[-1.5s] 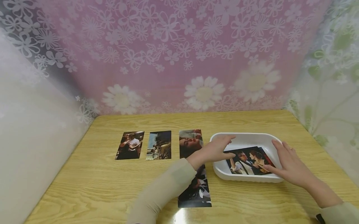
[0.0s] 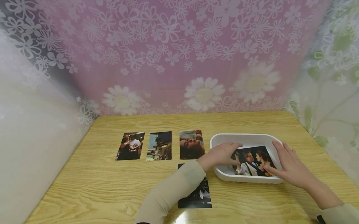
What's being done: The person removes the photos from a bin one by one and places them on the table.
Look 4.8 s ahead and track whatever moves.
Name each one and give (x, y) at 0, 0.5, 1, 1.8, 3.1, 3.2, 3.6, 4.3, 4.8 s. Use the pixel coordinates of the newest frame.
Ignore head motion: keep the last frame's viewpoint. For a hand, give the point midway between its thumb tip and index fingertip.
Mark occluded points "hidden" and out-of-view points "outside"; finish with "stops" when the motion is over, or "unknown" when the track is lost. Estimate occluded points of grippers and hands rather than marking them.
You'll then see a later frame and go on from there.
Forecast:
photo of a couple, man in white shirt and suspenders: (252, 161) (255, 162) (254, 162) (243, 145) (150, 182) stops
left hand: (246, 154) (248, 158) (246, 154) (235, 145) (148, 181) (148, 182) (149, 189) (162, 175) (220, 153)

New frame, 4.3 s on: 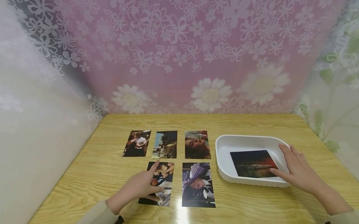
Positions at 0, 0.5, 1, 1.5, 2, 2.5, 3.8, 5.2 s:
dark red and blue night landscape photo: (254, 164) (254, 164) (254, 164) (255, 163) (256, 164) (257, 161) (246, 148) (123, 174)
left hand: (168, 173) (226, 154) (250, 149) (248, 160) (247, 162) (247, 155) (240, 150) (121, 175)

